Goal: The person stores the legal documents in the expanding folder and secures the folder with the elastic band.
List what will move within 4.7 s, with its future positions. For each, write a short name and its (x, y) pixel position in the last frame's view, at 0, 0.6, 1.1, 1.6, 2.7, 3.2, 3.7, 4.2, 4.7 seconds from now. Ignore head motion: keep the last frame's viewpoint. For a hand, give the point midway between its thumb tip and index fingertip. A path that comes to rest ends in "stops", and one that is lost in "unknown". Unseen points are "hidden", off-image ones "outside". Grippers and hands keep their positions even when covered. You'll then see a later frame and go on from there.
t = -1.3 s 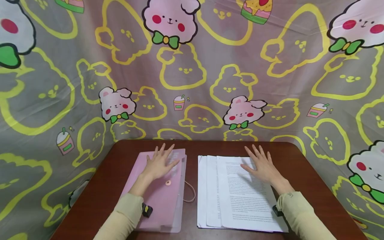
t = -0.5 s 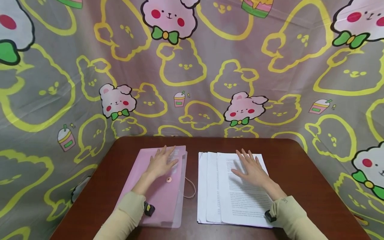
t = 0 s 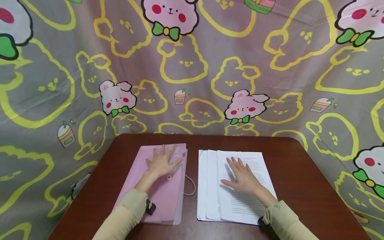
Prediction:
left hand: (178, 152) (179, 152) (180, 153) (180, 154) (176, 147) (174, 145) (169, 143) (165, 143) (159, 142)
right hand: (224, 169) (203, 191) (189, 197) (182, 199) unknown

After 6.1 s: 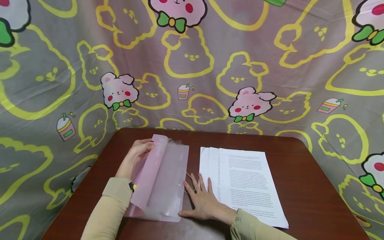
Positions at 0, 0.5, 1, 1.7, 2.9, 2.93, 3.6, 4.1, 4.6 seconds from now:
left hand: (153, 143) (163, 143) (157, 144) (153, 139) (148, 142) (147, 143) (141, 144) stops

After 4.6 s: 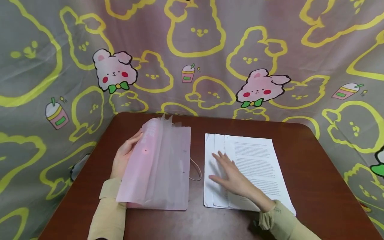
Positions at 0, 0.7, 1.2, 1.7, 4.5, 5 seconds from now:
right hand: (210, 165) (270, 155) (278, 155) (279, 153) unknown

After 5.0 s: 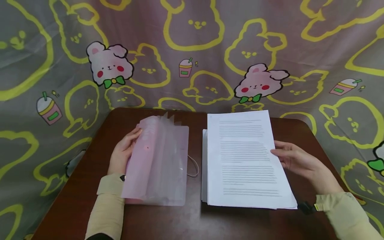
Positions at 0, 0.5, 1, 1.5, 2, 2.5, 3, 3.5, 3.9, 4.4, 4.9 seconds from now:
pink expanding folder: (155, 163) (155, 163) (153, 163) (151, 163) (150, 163) (149, 161) (148, 161) stops
white printed document: hidden hidden (212, 156) (200, 160) (194, 157) (193, 154) (186, 154) (180, 154) (174, 156) (169, 157) (167, 157)

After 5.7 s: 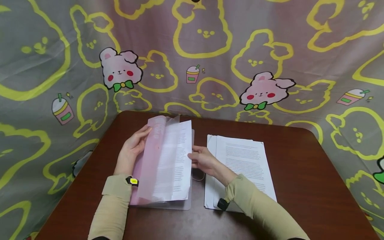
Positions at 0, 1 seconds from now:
right hand: (185, 152) (177, 154)

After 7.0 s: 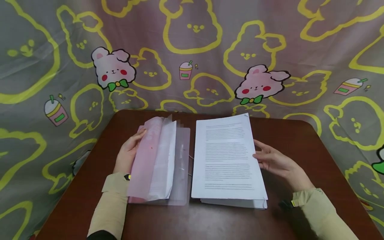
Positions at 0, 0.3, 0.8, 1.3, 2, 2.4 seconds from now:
white printed document: (227, 157) (222, 156) (210, 159) (210, 159) (204, 156) (197, 159)
right hand: (251, 146) (245, 145) (235, 147) (234, 147) (228, 147) (217, 149)

